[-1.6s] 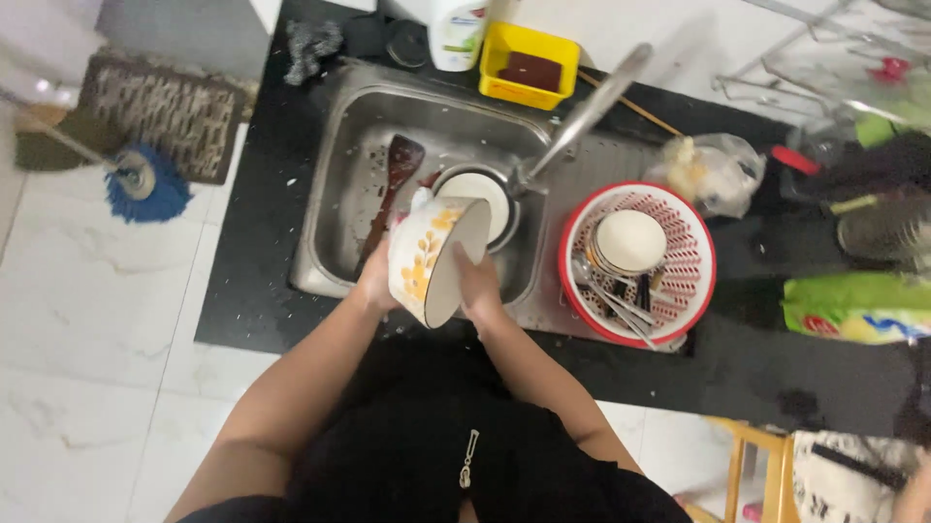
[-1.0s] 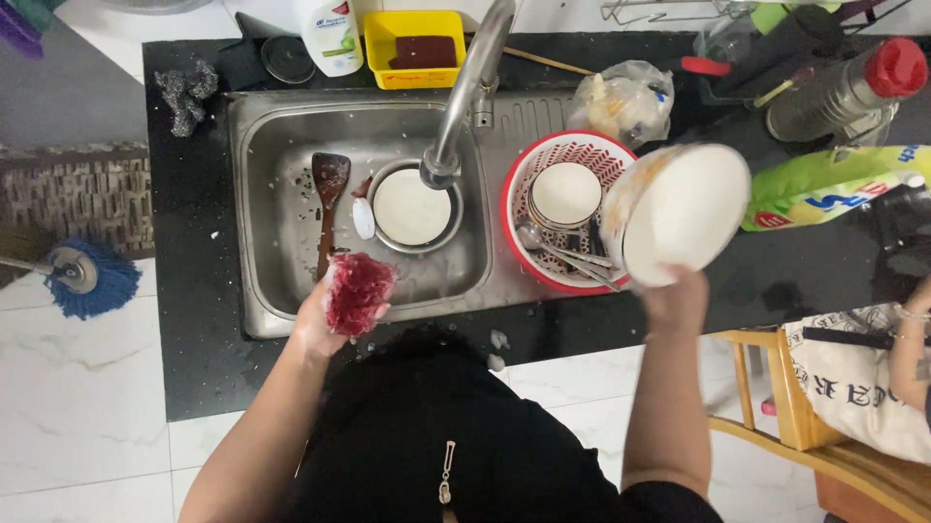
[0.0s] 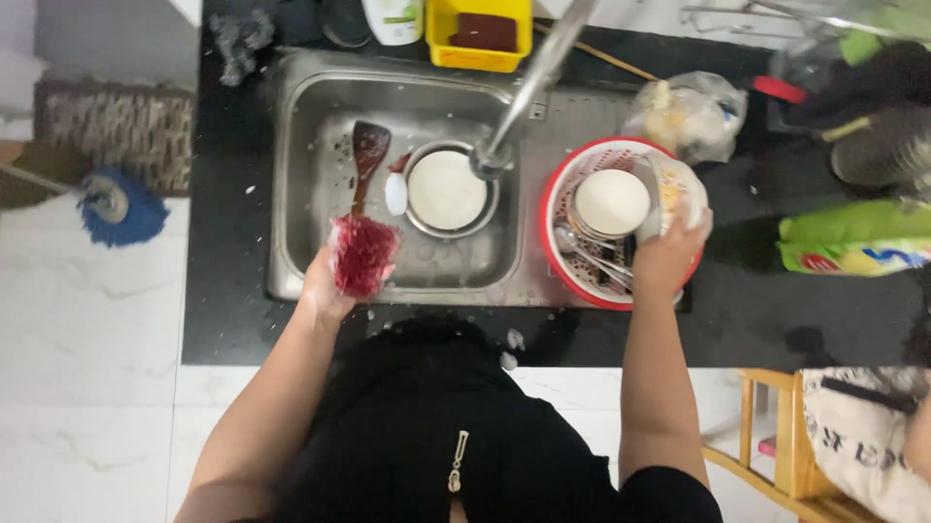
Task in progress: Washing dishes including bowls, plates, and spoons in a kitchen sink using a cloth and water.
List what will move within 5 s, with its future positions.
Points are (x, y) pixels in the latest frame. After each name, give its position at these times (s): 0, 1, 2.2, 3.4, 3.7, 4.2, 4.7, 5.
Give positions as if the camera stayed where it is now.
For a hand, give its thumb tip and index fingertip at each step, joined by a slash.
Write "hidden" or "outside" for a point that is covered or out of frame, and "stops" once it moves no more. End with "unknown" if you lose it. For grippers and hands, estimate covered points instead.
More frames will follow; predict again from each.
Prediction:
large white bowl with yellow flowers: (447, 189) (449, 186) (452, 184) (412, 226) (431, 230) (428, 221) (426, 214) (422, 226)
red mesh dishcloth: (362, 254) (295, 240) (270, 260) (449, 239) (408, 224) (430, 242) (460, 247) (414, 240)
left hand: (338, 224)/(364, 230) (267, 217)/(298, 215) (239, 233)/(273, 231) (452, 262)/(449, 258) (428, 249)/(427, 241) (437, 250)/(428, 246) (451, 271)/(459, 246) (419, 265)/(418, 252)
right hand: (669, 232)/(686, 200) (472, 201)/(495, 179) (432, 200)/(435, 194) (456, 214)/(443, 208) (466, 216)/(481, 200) (464, 206)/(481, 185) (456, 229)/(482, 189) (449, 228)/(466, 187)

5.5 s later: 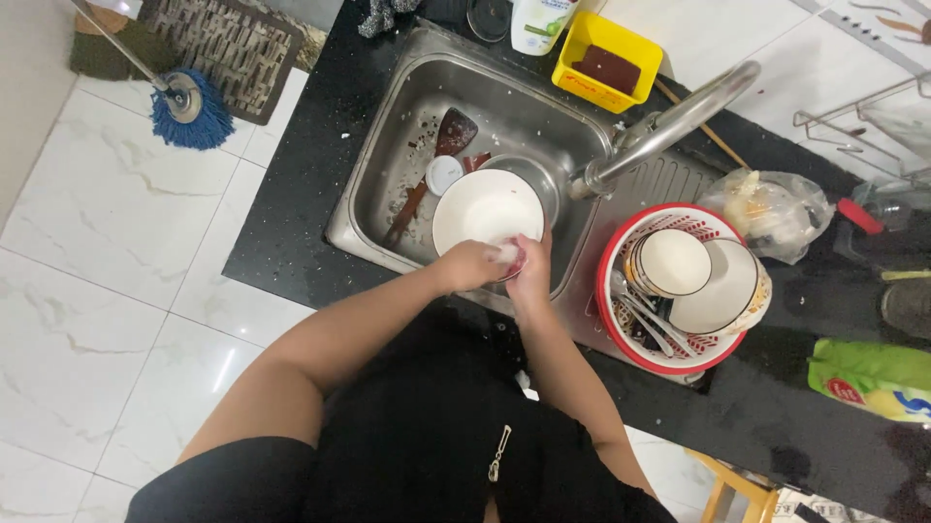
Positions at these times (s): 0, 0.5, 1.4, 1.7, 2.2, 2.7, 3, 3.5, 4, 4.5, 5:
large white bowl with yellow flowers: (487, 222) (493, 228) (491, 220) (491, 212) (494, 220) (486, 220) (480, 224) (484, 219) (500, 202) (486, 209) (474, 261)
red mesh dishcloth: (506, 257) (476, 229) (471, 241) (510, 249) (471, 224) (475, 198) (500, 223) (455, 239) (485, 242) (521, 251) (507, 201)
left hand: (517, 272)/(507, 265) (484, 264)/(481, 256) (476, 267)/(484, 264) (499, 265)/(510, 254) (468, 253)/(483, 252) (482, 240)/(480, 223) (506, 251)/(510, 243) (479, 259)/(468, 251) (494, 253)/(491, 250) (513, 285)/(520, 261) (489, 223)/(527, 223)
right hand: (517, 233)/(549, 201) (520, 242)/(552, 201) (517, 216)/(542, 192) (517, 227)/(538, 207) (521, 226)/(545, 193) (518, 215)/(528, 202) (520, 217)/(528, 205) (513, 218)/(537, 177) (529, 215)/(541, 195) (542, 209)/(521, 208) (510, 249)/(503, 238)

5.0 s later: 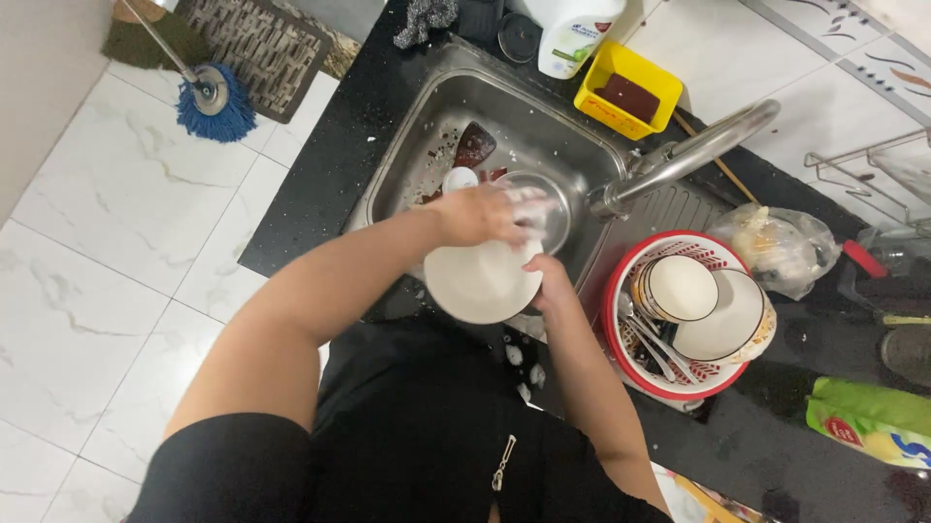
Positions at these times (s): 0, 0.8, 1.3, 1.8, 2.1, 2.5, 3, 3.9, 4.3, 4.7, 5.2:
large white bowl with yellow flowers: (483, 272) (494, 237) (492, 277) (536, 246) (524, 258) (502, 241) (471, 239) (480, 222) (486, 238) (473, 261) (515, 215)
red mesh dishcloth: (524, 215) (495, 240) (499, 199) (454, 237) (497, 181) (451, 213) (407, 225) (412, 223) (465, 204) (516, 228) (480, 258)
left hand: (504, 235)/(542, 237) (505, 241)/(499, 201) (506, 196)/(529, 185) (473, 226)/(494, 242) (491, 183)/(494, 193) (490, 256)/(474, 241) (419, 227)/(415, 224) (444, 220)/(427, 221) (452, 215)/(449, 191) (490, 210)/(487, 208) (497, 255)/(487, 258)
right hand: (519, 263)/(514, 251) (506, 247)/(511, 237) (493, 230)/(511, 220) (504, 228)/(524, 219) (501, 222)/(523, 214) (512, 213)/(535, 209) (502, 218)/(524, 219) (509, 243)/(505, 223) (512, 266)/(523, 219) (512, 266)/(504, 234) (534, 246)/(578, 200)

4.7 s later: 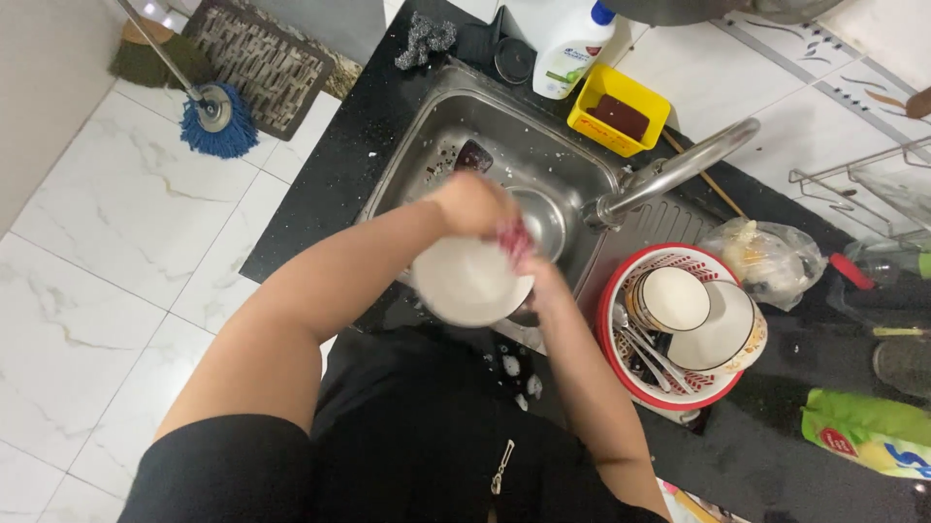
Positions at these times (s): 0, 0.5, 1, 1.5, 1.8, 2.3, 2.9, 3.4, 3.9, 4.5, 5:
large white bowl with yellow flowers: (471, 272) (513, 226) (516, 221) (492, 234) (491, 238) (456, 283) (566, 352) (753, 442) (751, 459) (730, 461) (733, 474)
red mesh dishcloth: (514, 240) (478, 269) (479, 208) (479, 219) (461, 274) (469, 211) (479, 275) (413, 252) (402, 247) stops
left hand: (488, 222)/(486, 220) (495, 266)/(485, 269) (477, 240)/(500, 213) (489, 255)/(491, 231) (473, 288)/(462, 273) (475, 194)/(491, 206) (491, 240)/(506, 257) (418, 212)/(430, 233) (401, 208)/(412, 223) (399, 209)/(409, 223) (402, 207)/(417, 219)
right hand: (509, 277)/(502, 245) (531, 257)/(573, 213) (534, 249)/(578, 207) (528, 228)/(539, 213) (515, 251)/(515, 243) (470, 286)/(471, 276) (560, 383)/(561, 361) (698, 463)/(725, 438) (711, 471)/(711, 460) (682, 462)/(688, 497) (692, 475)/(690, 479)

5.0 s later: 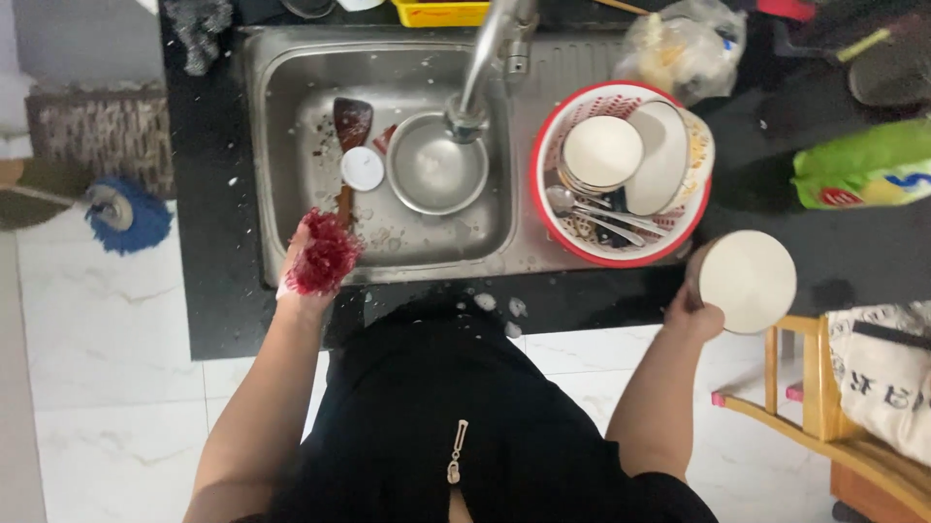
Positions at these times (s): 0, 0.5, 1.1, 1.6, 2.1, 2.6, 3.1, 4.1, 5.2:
stainless steel bowl: (438, 163) (438, 163) (453, 167) (444, 208) (377, 190) (329, 151) (368, 102) (404, 204) (374, 209)
red mesh dishcloth: (324, 253) (302, 244) (228, 267) (220, 265) (226, 273) (218, 280) (217, 277) (366, 227) (344, 160)
left hand: (293, 216)/(322, 216) (255, 225)/(297, 217) (191, 239)/(218, 227) (186, 229)/(207, 226) (195, 244)/(222, 240) (183, 258)/(211, 248) (201, 251)/(235, 243) (386, 233)/(382, 211) (349, 165)/(331, 140)
right hand: (708, 300)/(711, 302) (610, 293)/(608, 305) (466, 200)/(472, 207) (476, 224)/(482, 222) (419, 198)/(428, 195) (361, 164)/(381, 153) (412, 121)/(406, 135) (434, 237)/(452, 220) (412, 227)/(426, 213)

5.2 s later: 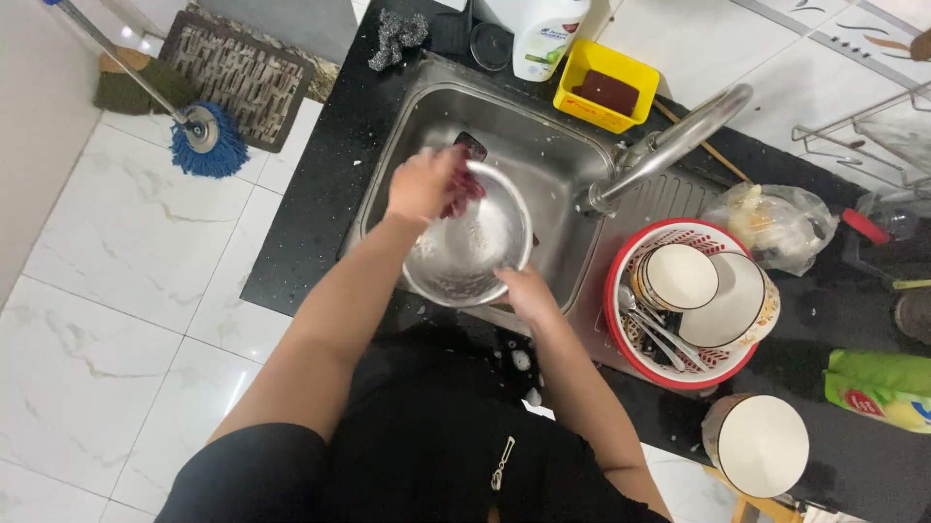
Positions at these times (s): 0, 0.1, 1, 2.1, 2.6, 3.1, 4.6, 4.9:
stainless steel bowl: (465, 234) (472, 217) (512, 230) (516, 297) (770, 308) (739, 254) (681, 282) (677, 277)
red mesh dishcloth: (458, 183) (433, 190) (466, 257) (448, 286) (459, 273) (440, 270) (393, 221) (379, 219)
left hand: (459, 189)/(457, 162) (444, 198)/(430, 178) (486, 254)/(484, 221) (484, 235)/(490, 246) (468, 238)/(473, 256) (440, 234)/(450, 254) (386, 181)/(406, 197) (364, 178)/(382, 197)
right hand: (491, 264)/(501, 257) (491, 252)/(513, 243) (460, 266)/(464, 276) (549, 311)/(563, 292) (779, 387)/(821, 364) (728, 307)/(761, 260) (620, 319)/(673, 293) (591, 303)/(618, 284)

